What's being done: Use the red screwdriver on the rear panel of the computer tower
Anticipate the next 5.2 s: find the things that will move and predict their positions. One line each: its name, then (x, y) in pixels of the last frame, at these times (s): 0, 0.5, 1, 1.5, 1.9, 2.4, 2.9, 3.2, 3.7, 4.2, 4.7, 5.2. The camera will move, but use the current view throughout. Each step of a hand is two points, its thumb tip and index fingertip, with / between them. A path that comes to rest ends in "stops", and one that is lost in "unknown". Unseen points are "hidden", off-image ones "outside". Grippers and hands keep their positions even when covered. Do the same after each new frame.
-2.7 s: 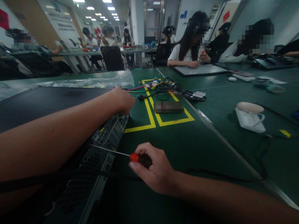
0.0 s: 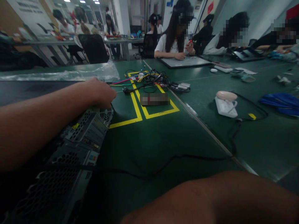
red and black screwdriver: hidden (131, 148) (122, 137) (122, 135) (121, 136) (122, 137) (120, 138) (119, 141) (116, 151) (118, 146) (117, 148) (116, 149)
left hand: (108, 101)/(108, 100) (108, 104)/(112, 101) (108, 104)/(114, 99) (108, 104)/(114, 98) (109, 104)/(113, 98) (108, 104)/(113, 98) (109, 103)/(113, 98) (108, 103)/(113, 99) (108, 103)/(113, 99) (109, 102)/(112, 100) (109, 102)/(112, 100) (108, 103)/(109, 103)

